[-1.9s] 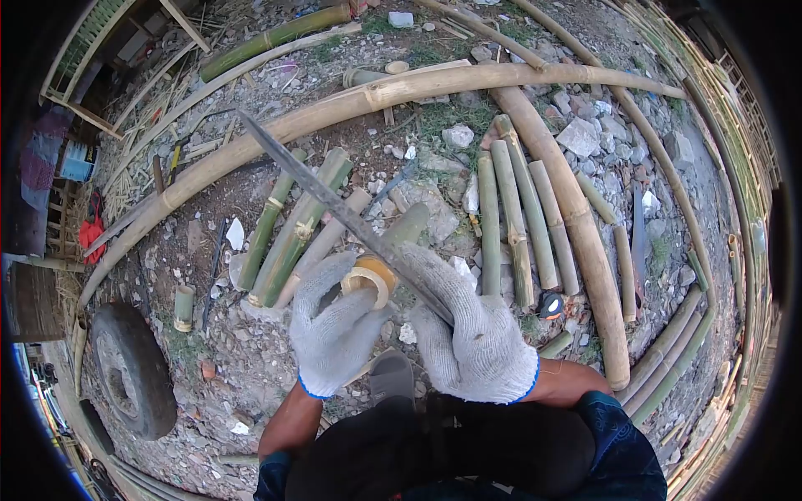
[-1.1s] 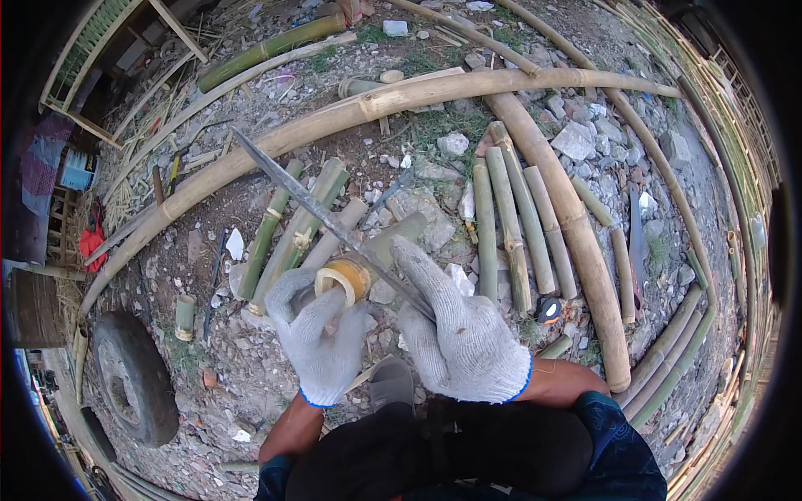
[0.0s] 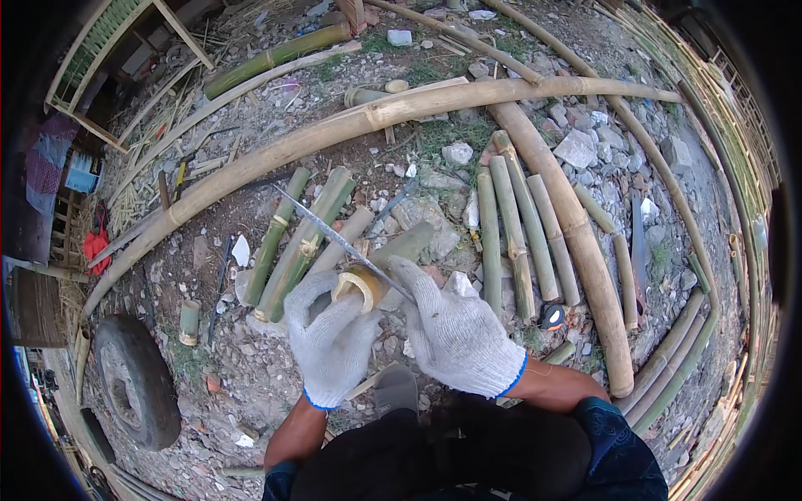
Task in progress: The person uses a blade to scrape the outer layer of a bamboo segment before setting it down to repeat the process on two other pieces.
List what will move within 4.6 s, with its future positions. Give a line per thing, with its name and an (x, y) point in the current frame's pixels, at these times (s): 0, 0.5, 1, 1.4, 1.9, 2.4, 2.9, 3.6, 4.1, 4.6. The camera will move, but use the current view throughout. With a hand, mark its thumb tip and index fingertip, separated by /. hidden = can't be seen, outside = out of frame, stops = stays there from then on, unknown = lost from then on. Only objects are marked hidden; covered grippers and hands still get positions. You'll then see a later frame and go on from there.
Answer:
machete with dark handle: (348, 247) (345, 241) (353, 245) (350, 244) (373, 238) (360, 245) (358, 243) (368, 250) (340, 250) (362, 246)
green bamboo segment with yellowish end: (388, 259) (390, 261) (390, 257) (400, 265) (398, 265) (405, 268) (407, 265) (394, 270) (393, 274) (385, 271)
left hand: (375, 313)/(362, 299) (369, 313)/(360, 301) (366, 308)/(350, 293) (381, 321)/(371, 306) (366, 321)/(361, 305) (372, 327)/(373, 311) (372, 333)/(376, 316) (346, 327)/(354, 317) (348, 323)/(352, 315) (348, 315)/(349, 305)
right hand: (414, 324)/(402, 263) (414, 328)/(410, 263) (414, 330)/(409, 262) (419, 327)/(411, 260) (432, 323)/(423, 259) (423, 319)/(409, 258) (425, 329)/(415, 262) (427, 313)/(414, 258) (416, 334)/(406, 266) (427, 324)/(415, 259)

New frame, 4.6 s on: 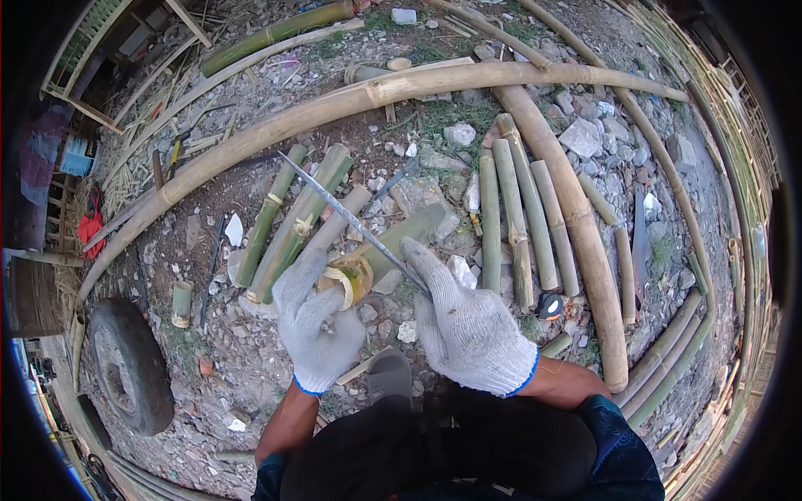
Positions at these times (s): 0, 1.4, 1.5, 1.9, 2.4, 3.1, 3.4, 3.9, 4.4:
machete with dark handle: (358, 227) (438, 207) (442, 201) (485, 199) (517, 220) (459, 218) (437, 227) (433, 217) (399, 192)
green bamboo segment with yellowish end: (382, 254) (320, 235) (313, 228) (273, 214) stops
green bamboo segment with middle node: (516, 225) (516, 225) (516, 225) (516, 225) (511, 220) (406, 249) (408, 266) (386, 261) (386, 240)
left hand: (341, 300)/(343, 290) (237, 280)/(244, 270) (224, 283)/(233, 272) (227, 274)/(232, 270) (264, 274)/(246, 267) (355, 187)/(338, 160) (415, 400)/(379, 327) (363, 305)/(322, 265) (362, 278)/(315, 245)
right hand: (425, 312)/(415, 242) (460, 276)/(462, 231) (460, 271)/(465, 227) (487, 235)/(491, 224) (509, 248)/(527, 252) (443, 282)/(446, 256) (418, 260)/(393, 270) (432, 260)/(443, 235) (425, 257)/(427, 214)

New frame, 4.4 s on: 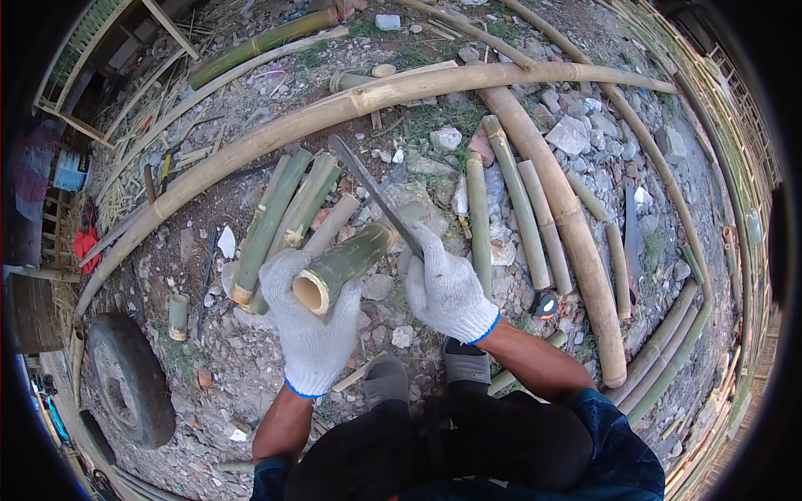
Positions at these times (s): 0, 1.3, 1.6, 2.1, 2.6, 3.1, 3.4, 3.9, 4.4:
machete with dark handle: (382, 200) (380, 204) (368, 206) (371, 212) (387, 209) (364, 221) (377, 208) (358, 230) (397, 210)
green bamboo segment with middle node: (360, 253) (334, 263) (327, 264) (347, 265) (344, 258) (340, 260) (337, 258) (334, 269) (341, 260)
left hand: (348, 287)/(301, 257) (335, 294)/(299, 264) (329, 295)/(298, 266) (344, 300)/(313, 275) (337, 300)/(304, 275) (345, 303)/(318, 281) (339, 303)/(316, 282) (349, 315)/(330, 293) (341, 304)/(319, 281)
right hand: (411, 263)/(411, 221) (411, 262)/(411, 219) (404, 261)/(397, 218) (405, 259)/(398, 220) (416, 267)/(417, 228) (406, 263)/(394, 226) (414, 255)/(409, 216) (400, 269)/(392, 230) (420, 263)/(424, 218)

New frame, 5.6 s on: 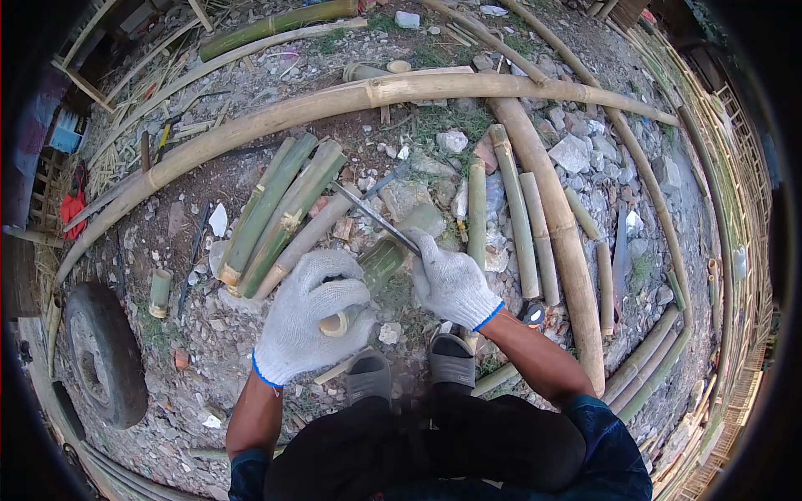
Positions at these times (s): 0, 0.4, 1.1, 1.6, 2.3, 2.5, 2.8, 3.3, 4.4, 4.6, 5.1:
machete with dark handle: (378, 220) (393, 209) (385, 230) (406, 220) (383, 250) (408, 230) (409, 226) (410, 233) (382, 269) (390, 261) (418, 237)
green bamboo segment with middle node: (382, 259) (378, 260) (384, 265) (390, 270) (394, 271) (401, 274) (405, 272) (411, 271) (409, 288) stops
left hand: (364, 317)/(366, 299) (358, 318)/(357, 297) (365, 331)/(374, 316) (369, 343)/(380, 334) (373, 361)/(388, 345) (372, 372)/(395, 358) (375, 374)/(402, 357) (376, 374)/(408, 354) (385, 382)/(412, 370) (385, 384)/(409, 372) (382, 379)/(419, 362)
right hand: (418, 268)/(410, 229) (429, 263)/(429, 227) (424, 274)/(420, 235) (441, 269)/(440, 233) (433, 286)/(421, 243) (456, 267)/(444, 231) (453, 271)/(443, 231) (447, 268)/(436, 234) (446, 288)/(431, 249) (444, 289)/(429, 254) (464, 262)/(455, 237)

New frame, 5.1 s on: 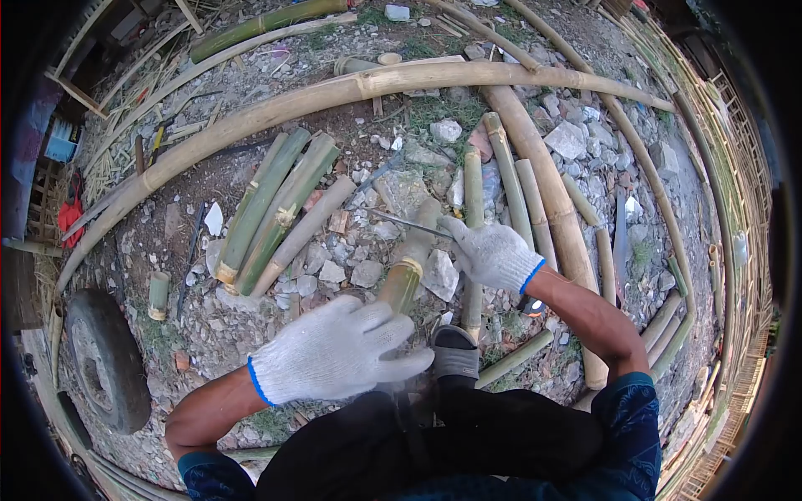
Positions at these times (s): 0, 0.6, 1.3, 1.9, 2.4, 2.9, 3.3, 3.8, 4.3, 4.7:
machete with dark handle: (414, 225) (397, 219) (371, 187) (366, 194) (375, 202) (381, 193) (376, 201) (384, 193) (400, 194) (386, 201)
green bamboo segment with middle node: (405, 273) (336, 226) (368, 239) (377, 240) (378, 241) (381, 239) (380, 241) (382, 241) (384, 240) (377, 242)
left hand: (379, 371)/(417, 352) (262, 247)/(241, 222) (363, 287)/(345, 275) (371, 284)/(363, 274) (371, 296)/(366, 285) (376, 314)/(370, 298) (376, 318)/(377, 298) (376, 323)/(378, 308) (376, 323)/(379, 313) (367, 326)/(372, 316)
right hand: (461, 250)/(452, 225) (422, 259)/(426, 231) (411, 250)/(413, 200) (411, 247)/(404, 204) (415, 248)/(409, 207) (419, 246)/(417, 199) (422, 245)/(415, 208) (424, 245)/(421, 199) (433, 240)/(429, 204) (427, 250)/(419, 212)

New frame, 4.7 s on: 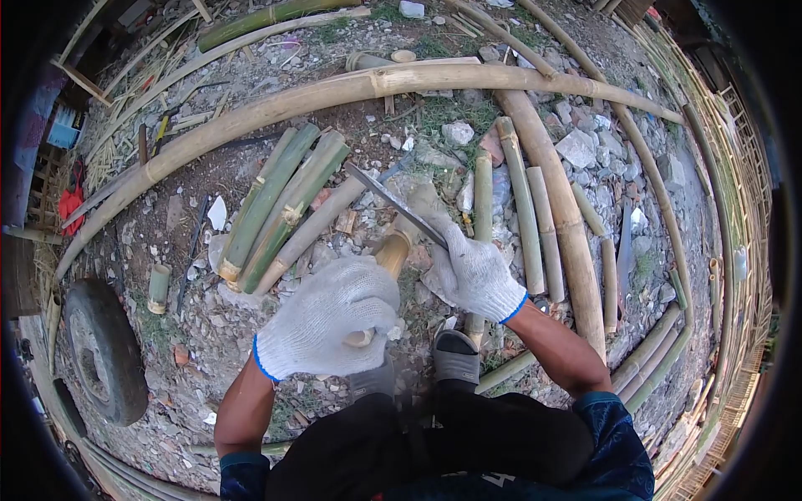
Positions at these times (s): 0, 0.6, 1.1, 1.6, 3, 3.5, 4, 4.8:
machete with dark handle: (400, 207) (388, 231) (394, 217) (404, 213) (472, 222) (487, 218) (490, 176) (468, 205)
green bamboo segment with middle node: (393, 253) (397, 264) (403, 268) (401, 266) (278, 209) (300, 224) (308, 229) (308, 229)
pale green bamboo segment: (482, 238) (482, 238) (482, 238) (482, 238) (482, 238) (485, 242) (467, 211) (361, 230)
left hand: (380, 338)/(387, 329) (385, 356)/(392, 343) (386, 369)/(393, 357) (391, 376)/(401, 357) (200, 277)/(213, 267) (251, 288)/(229, 283) (334, 312)/(291, 275) (308, 284)/(266, 237)
right hand: (439, 259)/(433, 220) (435, 260)/(428, 231) (445, 257)/(435, 224) (451, 247)/(440, 215) (466, 252)/(496, 241) (475, 244)/(491, 241) (461, 179)/(465, 190) (465, 234)/(451, 213)

